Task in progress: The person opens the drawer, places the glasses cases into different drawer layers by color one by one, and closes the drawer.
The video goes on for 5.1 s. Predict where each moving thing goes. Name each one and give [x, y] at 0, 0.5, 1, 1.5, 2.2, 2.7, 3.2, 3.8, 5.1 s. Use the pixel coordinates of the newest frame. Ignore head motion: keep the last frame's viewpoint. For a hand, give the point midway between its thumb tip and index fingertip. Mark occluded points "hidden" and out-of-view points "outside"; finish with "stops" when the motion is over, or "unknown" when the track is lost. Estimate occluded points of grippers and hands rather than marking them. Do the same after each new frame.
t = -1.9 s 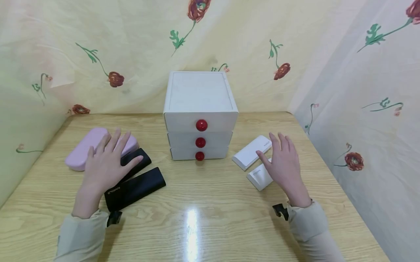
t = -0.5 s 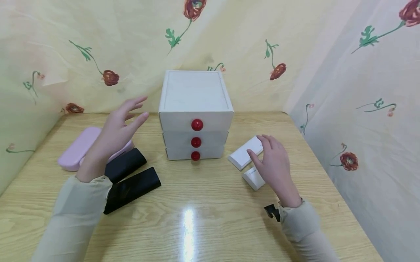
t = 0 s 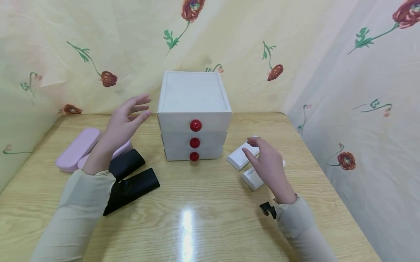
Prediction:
white drawer with red knob: [195, 122] [195, 122] [195, 122] [195, 122] [195, 122] [196, 123] [196, 123] [195, 126] [196, 133]
left hand: [157, 103] [163, 104] [168, 103] stops
right hand: [253, 144] [241, 136] [224, 137] [210, 139] [203, 134] [201, 131] [202, 132] [202, 135] [205, 146]

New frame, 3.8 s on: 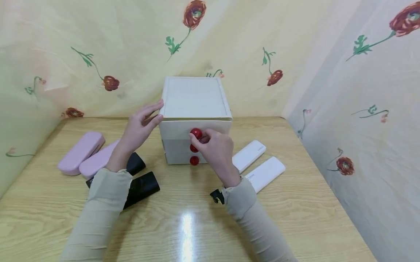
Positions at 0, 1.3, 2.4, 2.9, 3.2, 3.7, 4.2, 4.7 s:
white drawer with red knob: [196, 130] [196, 137] [197, 143] [196, 143] [196, 143] [196, 148] [196, 154] [197, 159]
right hand: [202, 139] [205, 150] [202, 152] [201, 150] [200, 150] [200, 156] [200, 164] [201, 169]

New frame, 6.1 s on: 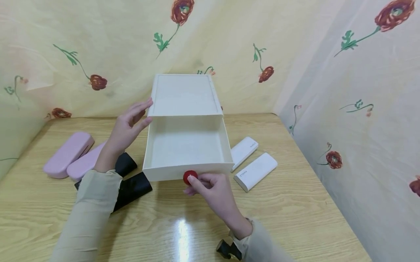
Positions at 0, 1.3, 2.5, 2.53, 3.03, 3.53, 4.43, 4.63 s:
right hand: [193, 182] [207, 186] [262, 157] [262, 157] [261, 161] [260, 172] [265, 172] [267, 172]

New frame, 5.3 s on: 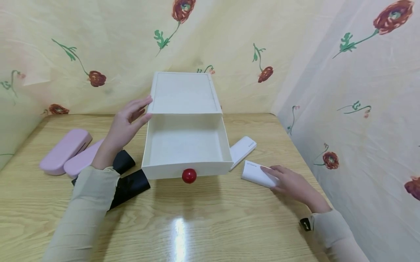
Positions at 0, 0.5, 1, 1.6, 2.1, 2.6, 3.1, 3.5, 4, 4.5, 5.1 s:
white rounded glasses case: [265, 175] [271, 172] [272, 143] [239, 121] [210, 119] [190, 129] [181, 137] [180, 139] [183, 138] [184, 130] [184, 128]
right hand: [274, 179] [281, 175] [283, 150] [253, 128] [224, 125] [205, 133] [196, 141] [194, 143] [196, 143] [194, 134] [196, 129]

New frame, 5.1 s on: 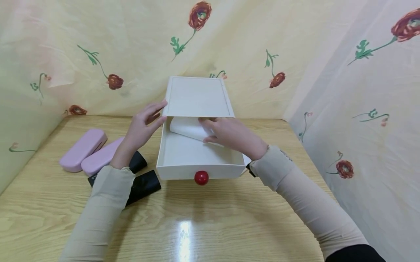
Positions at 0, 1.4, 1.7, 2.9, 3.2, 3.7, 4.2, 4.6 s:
white angular glasses case: [247, 161] [247, 161] [247, 161] [250, 160] [250, 162] [254, 168] [261, 172] [270, 159]
right hand: [209, 132] [254, 141] [257, 149] [260, 158] [264, 160] [267, 170] [268, 175] [277, 166]

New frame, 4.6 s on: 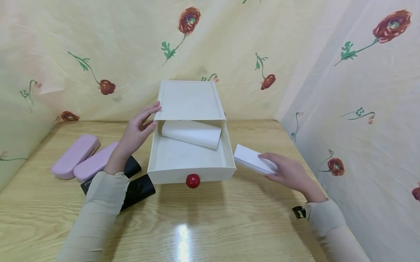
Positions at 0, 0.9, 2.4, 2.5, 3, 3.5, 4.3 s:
white angular glasses case: [257, 161] [257, 132] [188, 148] [189, 149] [187, 153] stops
right hand: [269, 167] [274, 141] [206, 152] [206, 154] [205, 158] [203, 158] [206, 154]

